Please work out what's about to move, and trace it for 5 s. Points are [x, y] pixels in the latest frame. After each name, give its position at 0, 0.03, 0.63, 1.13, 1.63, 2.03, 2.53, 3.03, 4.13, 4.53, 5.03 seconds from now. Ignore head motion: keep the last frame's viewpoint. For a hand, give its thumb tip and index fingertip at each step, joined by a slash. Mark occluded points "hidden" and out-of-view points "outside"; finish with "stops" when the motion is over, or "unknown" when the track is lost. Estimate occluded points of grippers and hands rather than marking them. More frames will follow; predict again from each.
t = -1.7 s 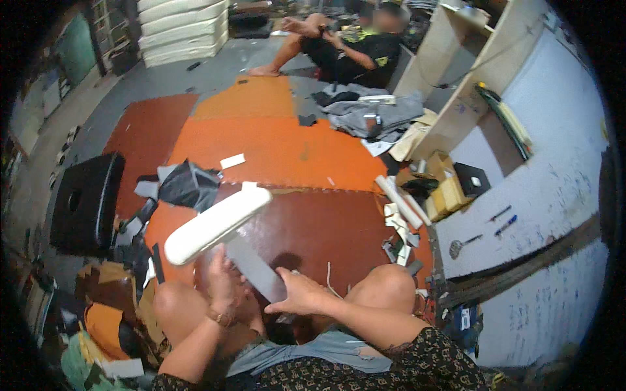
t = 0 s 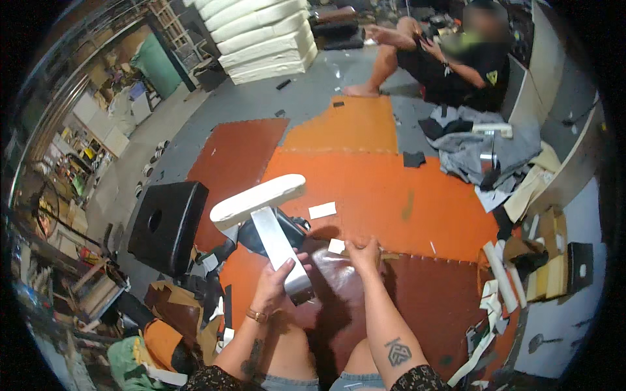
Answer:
white padded armrest with metal bracket: [265, 218] [266, 214] [267, 176] [251, 148] [258, 151] stops
white padded armrest with metal bracket: [490, 140] [490, 140] [490, 140] [490, 140] [490, 140] [490, 140] [501, 144] [492, 148] [358, 240] [378, 306] [365, 382]
left hand: [293, 260]/[298, 252] [291, 257]/[296, 248] [287, 197]/[289, 198] [266, 154]/[270, 160] [368, 201]/[341, 194] [381, 229]/[345, 207] [387, 219]/[350, 202] [388, 214]/[351, 198] [277, 373]/[239, 344] outside/[228, 369] outside/[217, 372]
right hand: [340, 245]/[359, 241] [345, 244]/[368, 240] [345, 259]/[363, 254] [349, 259]/[378, 264] [352, 268]/[377, 271] [352, 270]/[361, 273] [504, 170]/[522, 169] [521, 181]/[522, 185] [403, 327]/[371, 315] [395, 377]/[373, 365] outside

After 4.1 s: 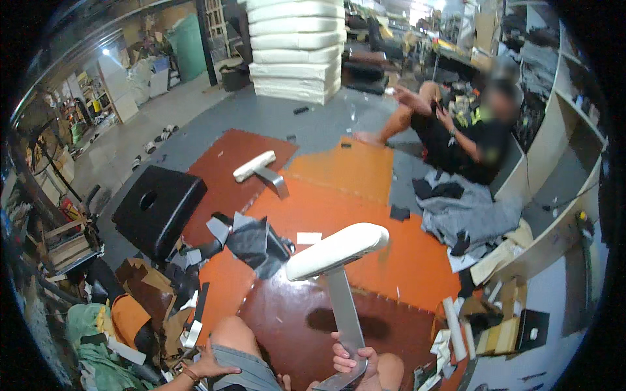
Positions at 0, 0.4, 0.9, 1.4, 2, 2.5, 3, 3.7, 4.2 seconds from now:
white padded armrest with metal bracket: [337, 274] [343, 330] outside outside outside outside outside outside outside
left hand: [238, 375]/[205, 342] outside/[190, 363] outside/[180, 363] outside/[157, 384] outside outside outside unknown
right hand: [361, 350]/[335, 336] outside/[329, 379] outside outside outside outside outside outside outside

